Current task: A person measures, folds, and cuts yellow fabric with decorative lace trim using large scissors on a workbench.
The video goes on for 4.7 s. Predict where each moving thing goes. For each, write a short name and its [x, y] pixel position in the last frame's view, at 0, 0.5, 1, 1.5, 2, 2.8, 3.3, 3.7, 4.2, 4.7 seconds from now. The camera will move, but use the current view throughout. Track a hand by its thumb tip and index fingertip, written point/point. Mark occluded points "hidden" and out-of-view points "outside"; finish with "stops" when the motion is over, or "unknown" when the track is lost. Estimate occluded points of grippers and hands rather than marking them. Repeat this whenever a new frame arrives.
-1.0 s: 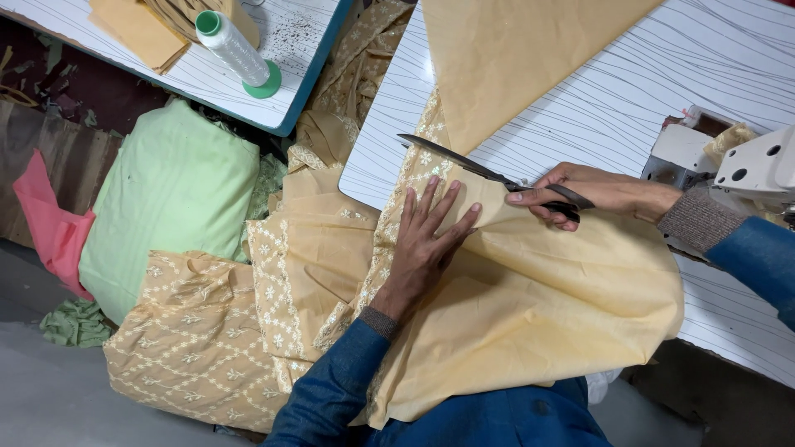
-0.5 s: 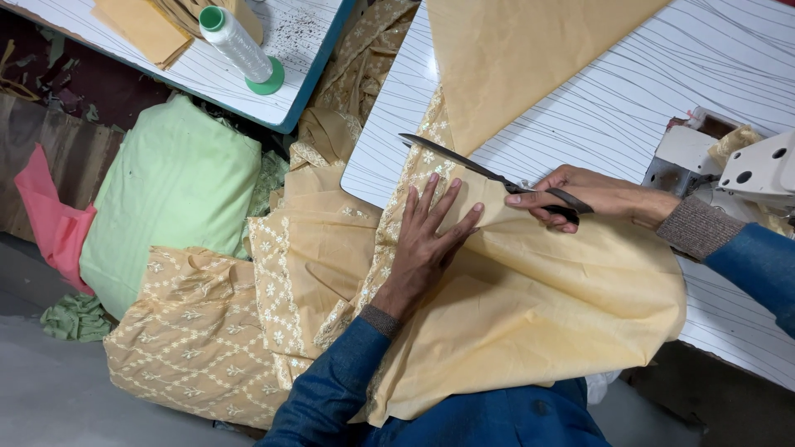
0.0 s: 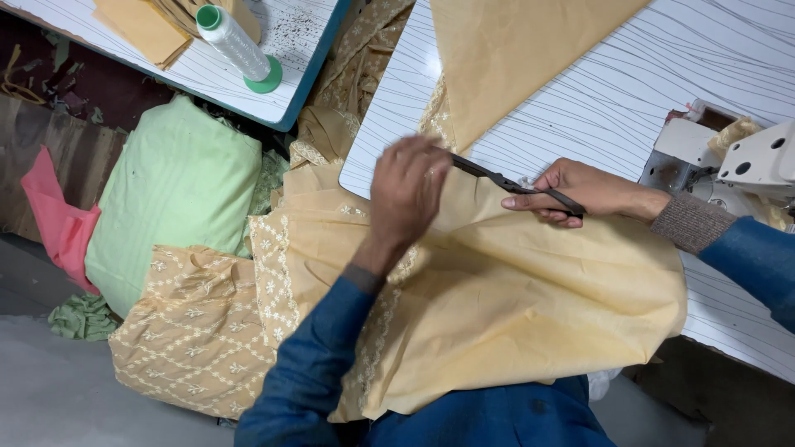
large black scissors: [503, 181] [615, 201] outside outside outside outside outside outside hidden hidden
long yellow fabric with lace trim: [509, 56] [519, 39] [533, 22] [652, 143] [643, 153] [586, 241] [586, 257] [588, 258] [590, 253] [582, 249]
yellow fabric panel with lace trim: [509, 298] [476, 402] stops
left hand: [454, 164]/[451, 146] [475, 97]/[470, 86] [467, 86]/[479, 78] [562, 196]/[552, 189] [553, 117]/[525, 117] [538, 123]/[531, 73] [519, 217]/[504, 144] [514, 219]/[510, 148] [519, 226]/[516, 160] [496, 201]/[493, 195]
right hand: [509, 208]/[551, 220] [614, 247]/[627, 227] outside [574, 236]/[595, 198] [687, 217]/[687, 211] [587, 185]/[614, 141] [633, 296]/[665, 252] outside unknown

